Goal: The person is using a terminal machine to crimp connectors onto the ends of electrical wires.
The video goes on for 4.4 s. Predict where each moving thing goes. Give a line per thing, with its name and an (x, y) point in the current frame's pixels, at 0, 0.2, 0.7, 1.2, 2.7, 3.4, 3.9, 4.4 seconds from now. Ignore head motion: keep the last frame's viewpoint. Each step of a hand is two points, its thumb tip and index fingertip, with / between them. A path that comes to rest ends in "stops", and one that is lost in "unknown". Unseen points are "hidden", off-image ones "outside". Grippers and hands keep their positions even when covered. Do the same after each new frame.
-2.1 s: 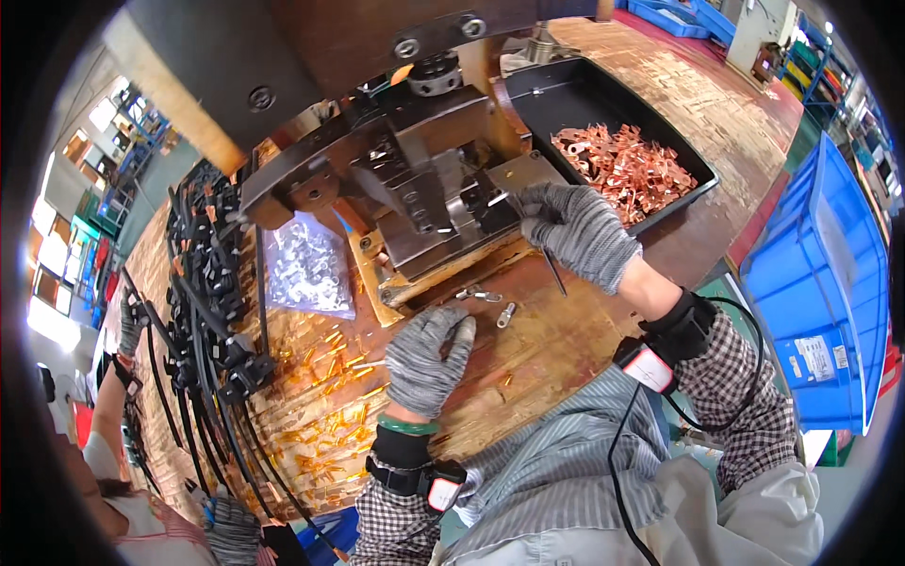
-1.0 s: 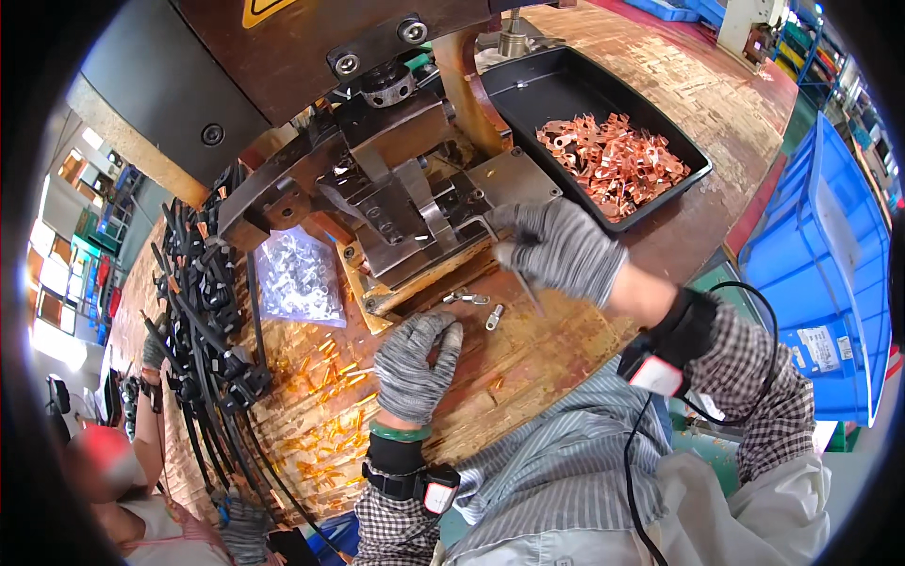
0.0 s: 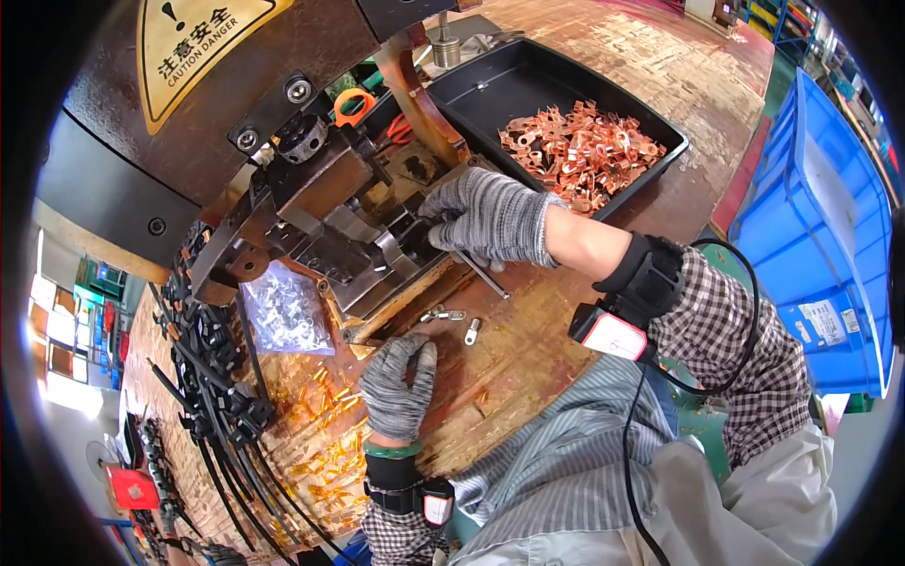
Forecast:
L-shaped metal hex key: (464, 255) (462, 252) (444, 228) (475, 281) (412, 233) (432, 252) (433, 249) (402, 208)
right hand: (435, 242)/(427, 222) (432, 242)/(422, 226) (454, 237)/(446, 215) (445, 249)/(439, 230) (422, 230)/(423, 221) (382, 198)/(383, 196) (379, 193)/(384, 182) (391, 182)/(398, 177)

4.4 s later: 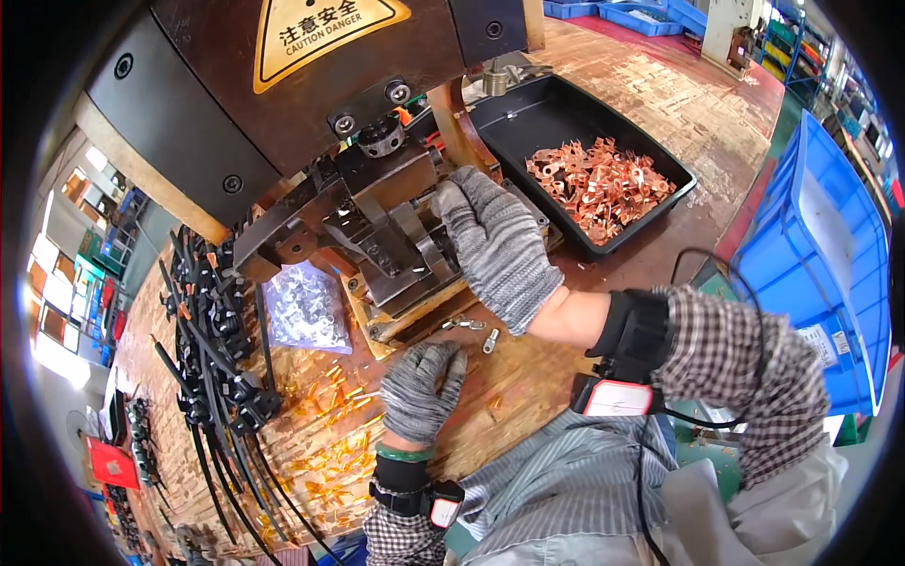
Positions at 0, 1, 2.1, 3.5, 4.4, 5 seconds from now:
L-shaped metal hex key: (450, 215) (425, 194) (492, 231) (471, 239) (461, 250) (464, 222)
left hand: (459, 359)/(453, 348) (441, 350)/(435, 344) stops
right hand: (445, 190)/(446, 187) (430, 207)/(433, 199) (455, 196)/(459, 225) (452, 212)/(452, 239) (429, 223)/(445, 247) (422, 188)/(441, 221)

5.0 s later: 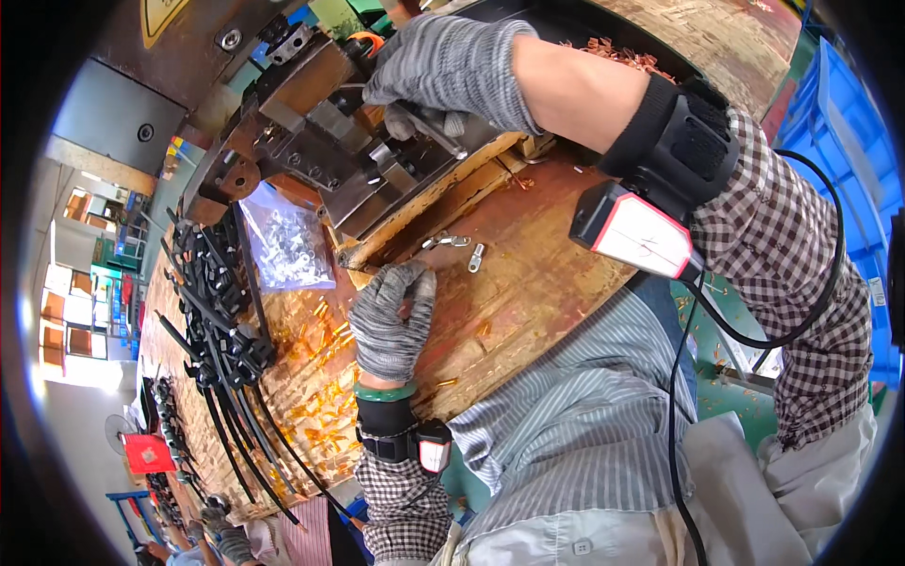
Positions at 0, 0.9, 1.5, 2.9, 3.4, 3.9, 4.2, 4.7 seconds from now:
L-shaped metal hex key: (417, 120) (431, 116) hidden (422, 125) (408, 115) (373, 86) (426, 125) (416, 115)
left hand: (425, 279)/(420, 271) (432, 280)/(423, 271) (433, 278)/(425, 270) (413, 266)/(408, 258) (419, 270)/(414, 264) stops
right hand: (363, 91)/(389, 123) (376, 62)/(390, 83) (371, 70)/(380, 54) (369, 80)/(379, 93) (344, 78)/(359, 94) (365, 95)/(376, 77) (381, 74)/(397, 64) (358, 79)/(368, 100)

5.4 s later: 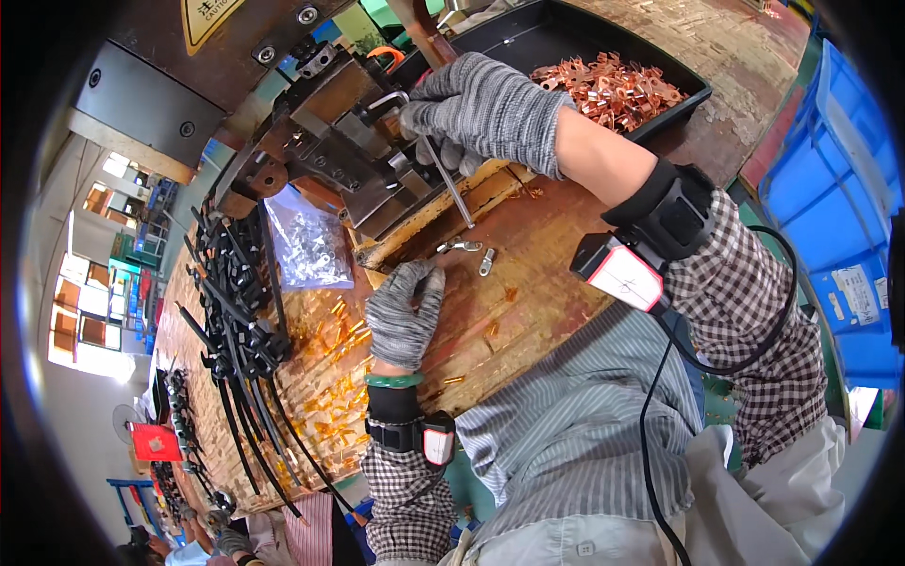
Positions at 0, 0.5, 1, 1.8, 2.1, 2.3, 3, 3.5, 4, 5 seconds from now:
L-shaped metal hex key: (437, 158) (453, 136) (429, 162) (413, 125) (433, 139) (434, 142) (438, 129) (441, 120) (501, 257) (473, 166)
right hand: (399, 114)/(406, 125) (406, 96)/(410, 124) (398, 129)/(408, 115) (402, 127)/(405, 121) (401, 103)/(407, 116) (398, 102)/(404, 117) (387, 95)/(390, 114) (421, 95)/(428, 96) (528, 238)/(510, 242) (484, 162)/(484, 146)

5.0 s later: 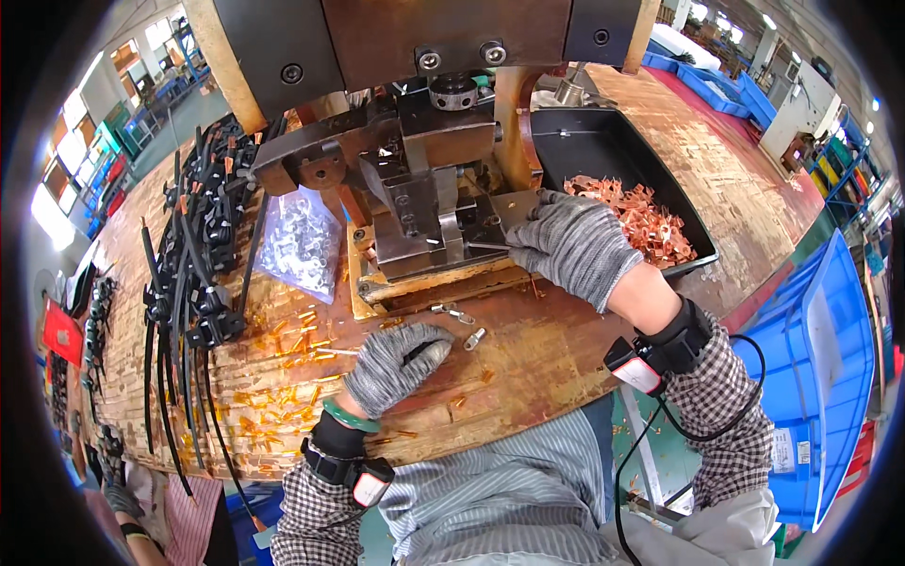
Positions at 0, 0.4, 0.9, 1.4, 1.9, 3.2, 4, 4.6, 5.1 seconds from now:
L-shaped metal hex key: (506, 248) (500, 235) (503, 231) (497, 227) (503, 228) (533, 228) (537, 228) (545, 231) (553, 216)
left hand: (443, 353)/(445, 341) (439, 349)/(440, 335) (433, 338)/(434, 325) (466, 347)/(473, 327) (550, 248)/(562, 244) (531, 226)/(543, 222) (523, 225)/(542, 224) (531, 220)/(554, 237) (540, 216)/(564, 230)
right hand: (520, 250)/(523, 234) (523, 217)/(519, 212) (527, 217)/(523, 207) (527, 207)/(524, 202) (520, 222)/(512, 201) (578, 210)/(575, 214) (585, 224)/(586, 227) (595, 209)/(589, 202) (619, 202)/(613, 205)

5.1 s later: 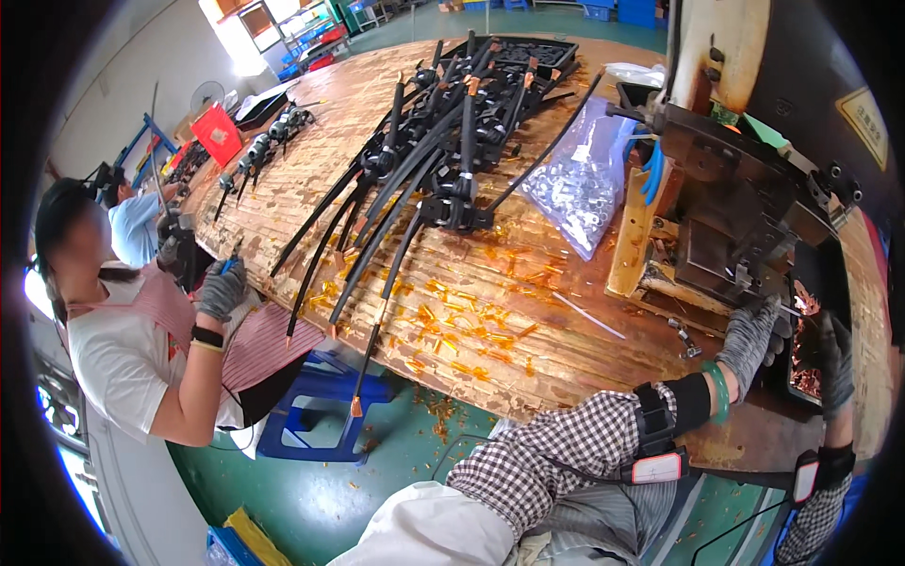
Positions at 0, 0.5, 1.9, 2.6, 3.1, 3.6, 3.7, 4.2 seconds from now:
L-shaped metal hex key: (778, 304) (765, 307) (757, 303) (732, 291) (731, 287) (743, 276) (739, 272) (731, 268)
left hand: (774, 299)/(782, 320) (761, 297)/(768, 318) (754, 296)/(755, 314) (733, 307)/(729, 330) (735, 311)/(729, 330) (736, 312)/(732, 322) (739, 311)/(730, 332) (739, 313)/(737, 320)
right hand: (820, 324)/(813, 323) (795, 335)/(803, 317) (770, 316)/(762, 317) (759, 324)/(755, 306) (757, 312)/(753, 298) (768, 304)/(765, 297) (764, 301)/(762, 293) (762, 283)/(760, 275)

